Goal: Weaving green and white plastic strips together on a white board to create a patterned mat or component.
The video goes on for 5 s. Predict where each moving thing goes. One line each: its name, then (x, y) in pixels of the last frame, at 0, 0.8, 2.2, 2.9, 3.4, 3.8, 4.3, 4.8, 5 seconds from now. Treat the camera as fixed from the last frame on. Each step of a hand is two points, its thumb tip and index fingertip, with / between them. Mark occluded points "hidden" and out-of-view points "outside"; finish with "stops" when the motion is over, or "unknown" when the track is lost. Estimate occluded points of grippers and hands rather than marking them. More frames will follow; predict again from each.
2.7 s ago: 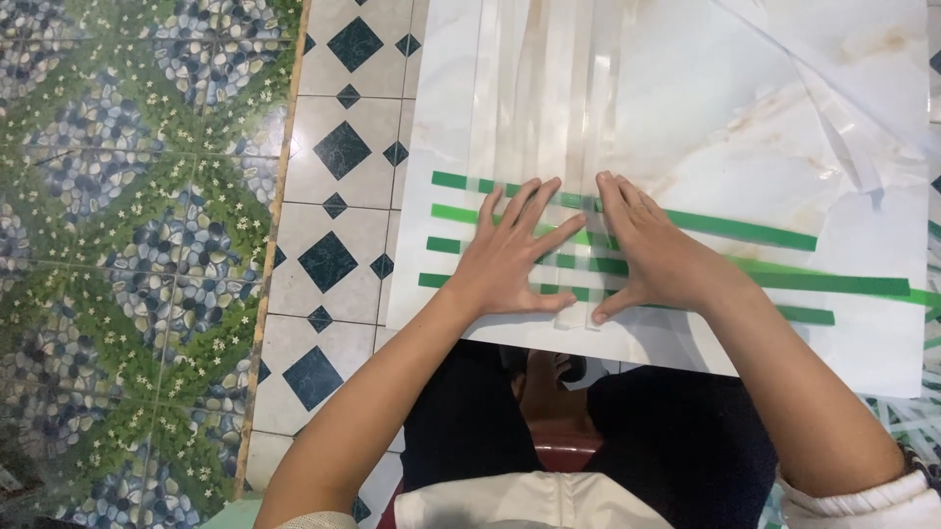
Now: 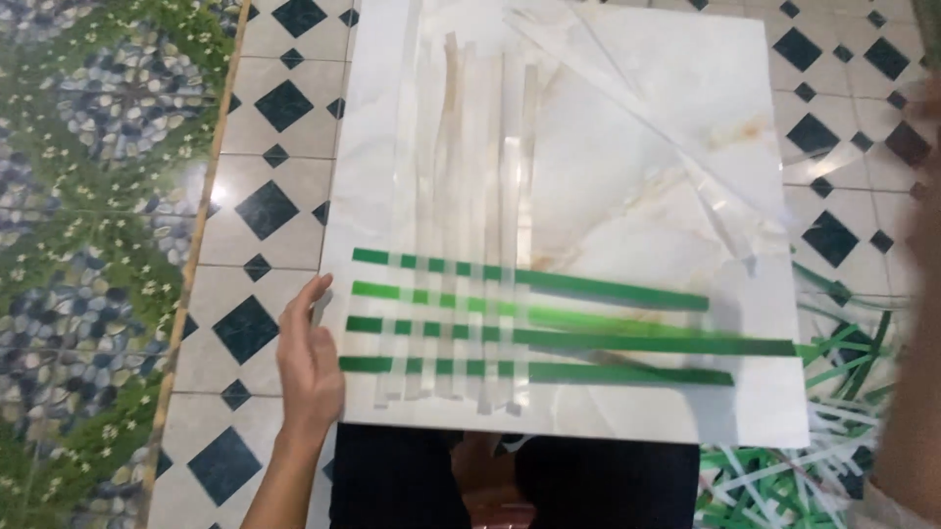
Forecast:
translucent white plastic strip: (647, 132) (655, 126) (765, 322) (699, 125) (600, 140) (593, 138) (562, 146) (611, 153) (620, 159)
left hand: (314, 325)/(319, 279) (306, 319)/(313, 280) (528, 505)/(524, 463) (547, 373)/(522, 296) (535, 359)/(526, 299) (523, 346)/(526, 299) (522, 347)/(524, 300) (532, 352)/(522, 304) (535, 355)/(521, 304)

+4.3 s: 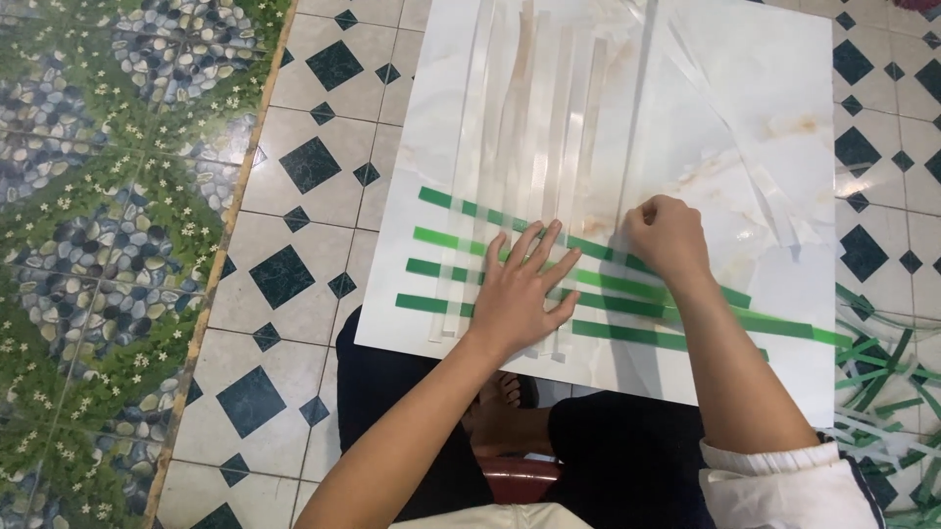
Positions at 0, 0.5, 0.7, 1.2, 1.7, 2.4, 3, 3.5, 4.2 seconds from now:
translucent white plastic strip: (635, 110) (682, 120) (690, 127) (660, 128) (615, 165) (626, 175) (627, 179) (619, 181) (596, 179)
right hand: (636, 217)/(640, 218) (650, 216)/(668, 195) (647, 217)/(671, 190) (627, 228)/(645, 215) (617, 249)/(623, 237) (623, 251)/(644, 221) (606, 316)/(607, 266) (595, 348)/(606, 269) (595, 377)/(616, 238)

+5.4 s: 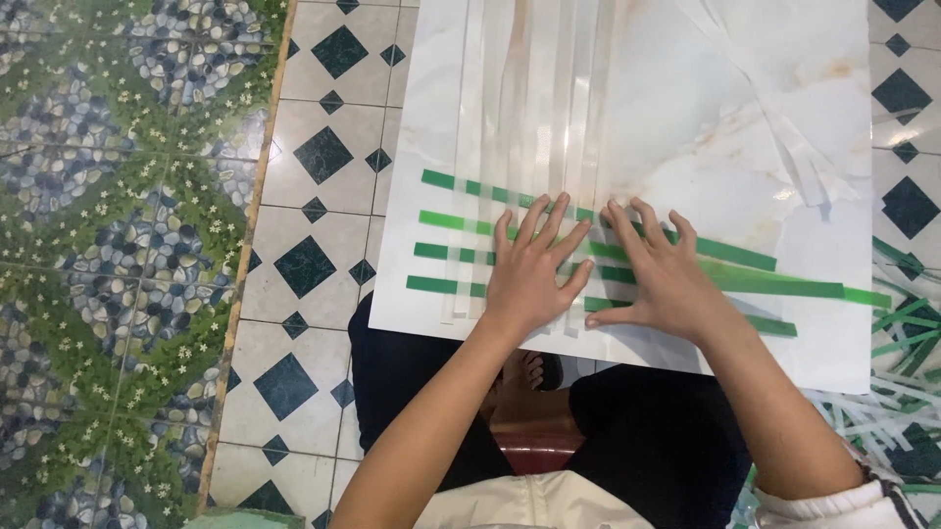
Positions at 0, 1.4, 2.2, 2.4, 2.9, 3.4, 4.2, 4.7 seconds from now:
green and white woven mat: (529, 232) (529, 232) (544, 242) stops
left hand: (593, 265)/(594, 224) (594, 298)/(590, 219) (443, 321)/(479, 177) (438, 319)/(469, 172) (439, 306)/(466, 172) (441, 302)/(462, 175) (444, 297)/(456, 181) (447, 295)/(455, 190)
right hand: (586, 329)/(608, 203) (597, 331)/(617, 207) (633, 328)/(648, 203) (632, 328)/(645, 202) (634, 323)/(642, 199) (637, 317)/(638, 197) (637, 313)/(636, 199) (641, 309)/(637, 203)

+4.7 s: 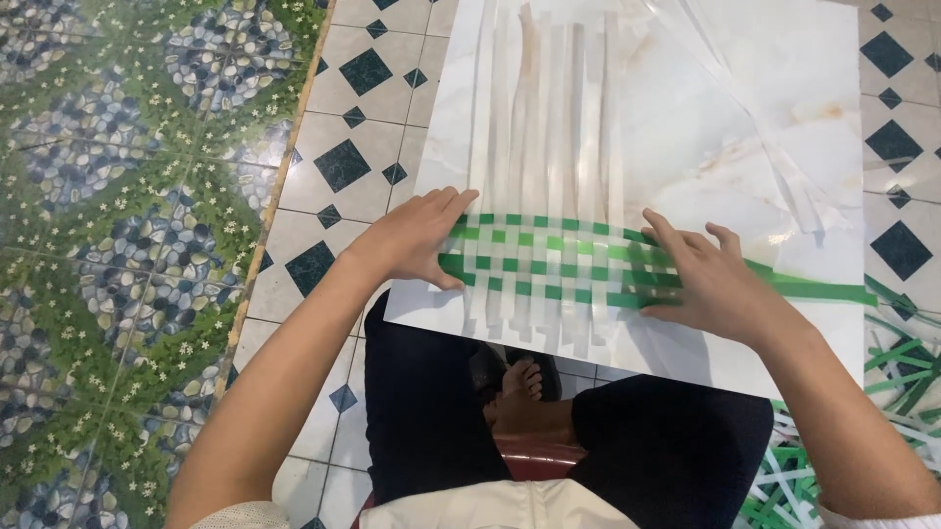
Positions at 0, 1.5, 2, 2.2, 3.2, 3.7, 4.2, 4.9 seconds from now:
green and white woven mat: (556, 250) (577, 245) (592, 246) (586, 245) (547, 249) stops
translucent white plastic strip: (616, 165) (707, 116) (734, 115) (719, 110) (619, 161) (619, 165) (616, 163) (611, 162)
left hand: (460, 293)/(474, 195) (462, 292)/(461, 187) (463, 293)/(465, 188) (465, 292)/(465, 188) (455, 285)/(475, 201) (446, 288)/(469, 221) (448, 288)/(469, 223) (456, 304)/(462, 206)
right hand: (643, 316)/(644, 215) (720, 323)/(747, 224) (741, 324)/(768, 233) (727, 330)/(742, 230) (627, 324)/(643, 220) (632, 321)/(636, 244) (616, 321)/(625, 247) (608, 311)/(637, 219)

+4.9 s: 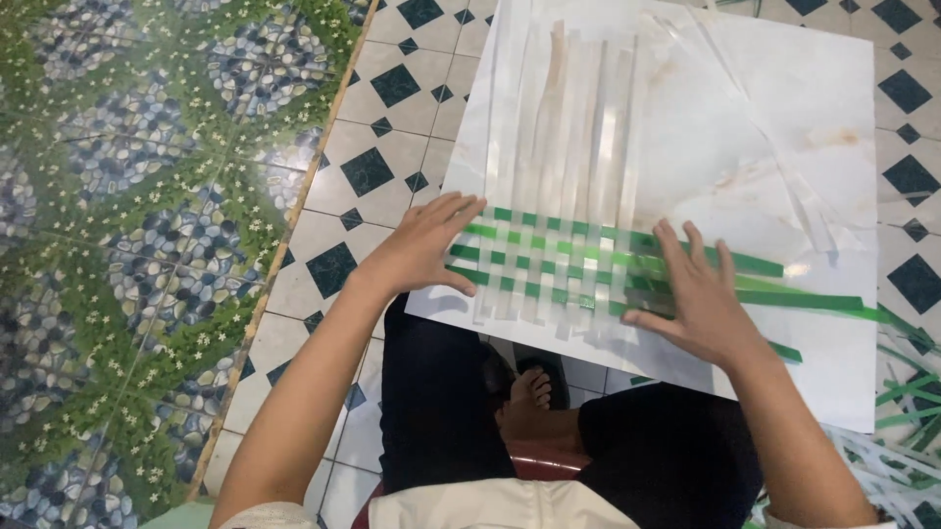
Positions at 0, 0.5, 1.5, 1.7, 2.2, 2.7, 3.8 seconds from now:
translucent white plastic strip: (629, 176) (617, 181) (602, 180) (609, 180) (614, 185) stops
translucent white plastic strip: hidden hidden hidden hidden (788, 151) outside (918, 297)
left hand: (476, 300)/(486, 208) (476, 305)/(489, 196) (473, 301)/(501, 199) (470, 298)/(490, 194) (592, 282)/(591, 222) (596, 299)/(591, 240) (600, 293)/(591, 238)
right hand: (622, 316)/(654, 229) (600, 331)/(616, 223) (592, 332)/(604, 217) (602, 327)/(619, 204) (830, 352)/(756, 352) (870, 178)/(862, 167) outside

